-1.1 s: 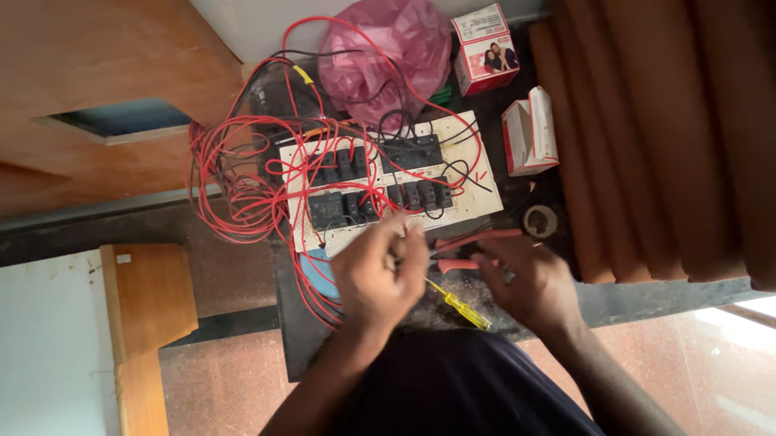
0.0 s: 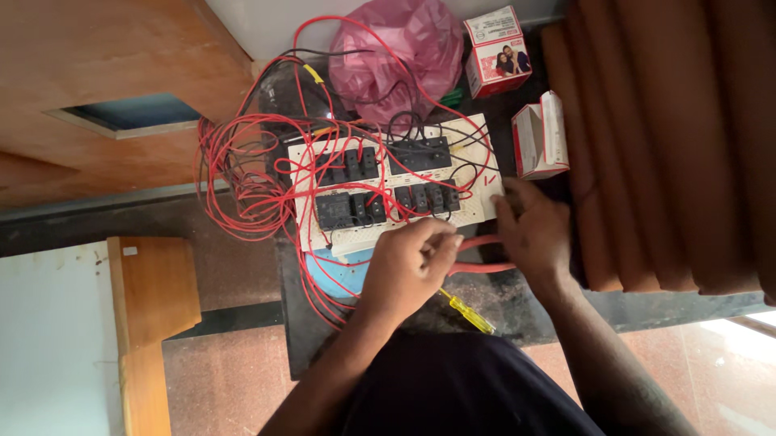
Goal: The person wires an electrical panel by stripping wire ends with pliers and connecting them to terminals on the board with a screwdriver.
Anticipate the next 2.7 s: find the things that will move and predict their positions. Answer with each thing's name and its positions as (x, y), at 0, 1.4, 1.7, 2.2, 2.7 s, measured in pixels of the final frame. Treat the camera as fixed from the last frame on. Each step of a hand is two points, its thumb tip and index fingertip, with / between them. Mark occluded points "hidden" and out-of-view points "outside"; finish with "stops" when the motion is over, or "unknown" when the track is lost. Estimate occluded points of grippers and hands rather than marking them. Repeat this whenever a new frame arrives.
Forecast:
red-handled pliers: (473, 254) (466, 270) (515, 238) (499, 214) (493, 209)
short black wire: (430, 247) (414, 58) (427, 112) (470, 175) (468, 180)
left hand: (459, 240)/(453, 233) (421, 72)/(437, 60) (425, 120)/(437, 108) (465, 177)/(464, 169) (462, 192)/(463, 179)
right hand: (496, 196)/(505, 182) (465, 292)/(465, 253) (547, 257)/(494, 248) (488, 253)/(481, 222) (488, 246)/(488, 221)

